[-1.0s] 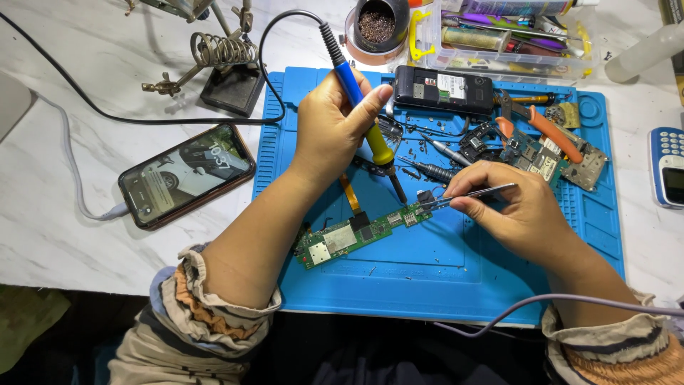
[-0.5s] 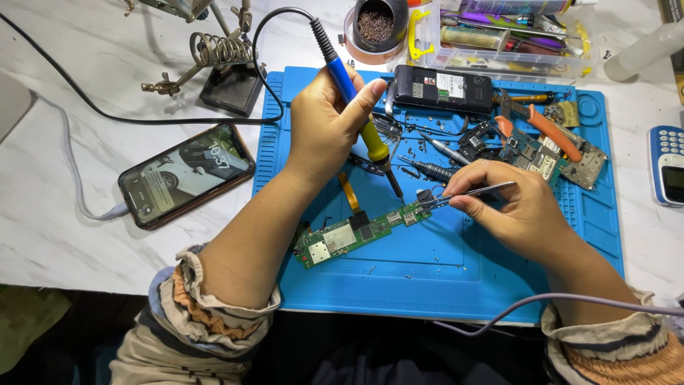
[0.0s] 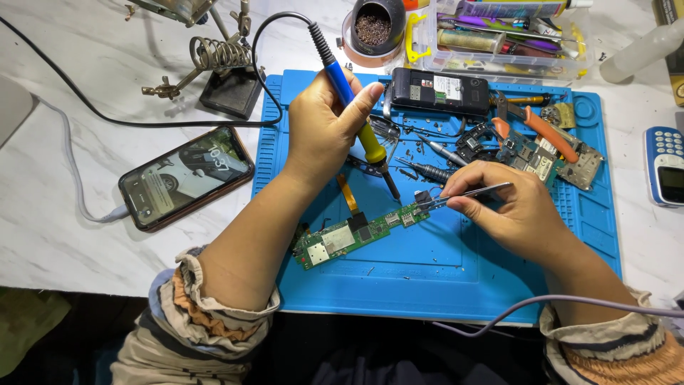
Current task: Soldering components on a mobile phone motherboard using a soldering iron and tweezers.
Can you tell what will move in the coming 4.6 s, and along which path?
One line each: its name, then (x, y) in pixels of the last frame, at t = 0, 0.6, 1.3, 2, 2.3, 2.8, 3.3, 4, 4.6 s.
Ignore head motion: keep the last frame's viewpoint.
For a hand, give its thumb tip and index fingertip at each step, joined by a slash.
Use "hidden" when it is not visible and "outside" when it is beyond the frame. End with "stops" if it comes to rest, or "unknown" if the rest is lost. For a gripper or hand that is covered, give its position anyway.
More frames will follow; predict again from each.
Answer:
blue and yellow soldering iron: (355, 112) (357, 112) (359, 115) (358, 114) (359, 114) (356, 112) (359, 113) (28, 141) (139, 78)
metal tweezers: (464, 195) (464, 195) (465, 195) (465, 195) (465, 195) (466, 195) (477, 187) (497, 174) (463, 181)
left hand: (377, 88)/(361, 103) (378, 89)/(362, 103) (381, 92)/(366, 102) (380, 89)/(365, 100) (381, 91)/(366, 101) (375, 87)/(363, 100) (359, 79)/(367, 100) outside (91, 64)/(124, 70)
right hand: (450, 200)/(450, 198) (450, 201)/(451, 198) (447, 195)/(453, 196) (446, 195)/(452, 197) (447, 194)/(452, 196) (448, 194)/(453, 196) (462, 190)/(468, 185) (479, 176)/(486, 171) (464, 187)/(466, 188)

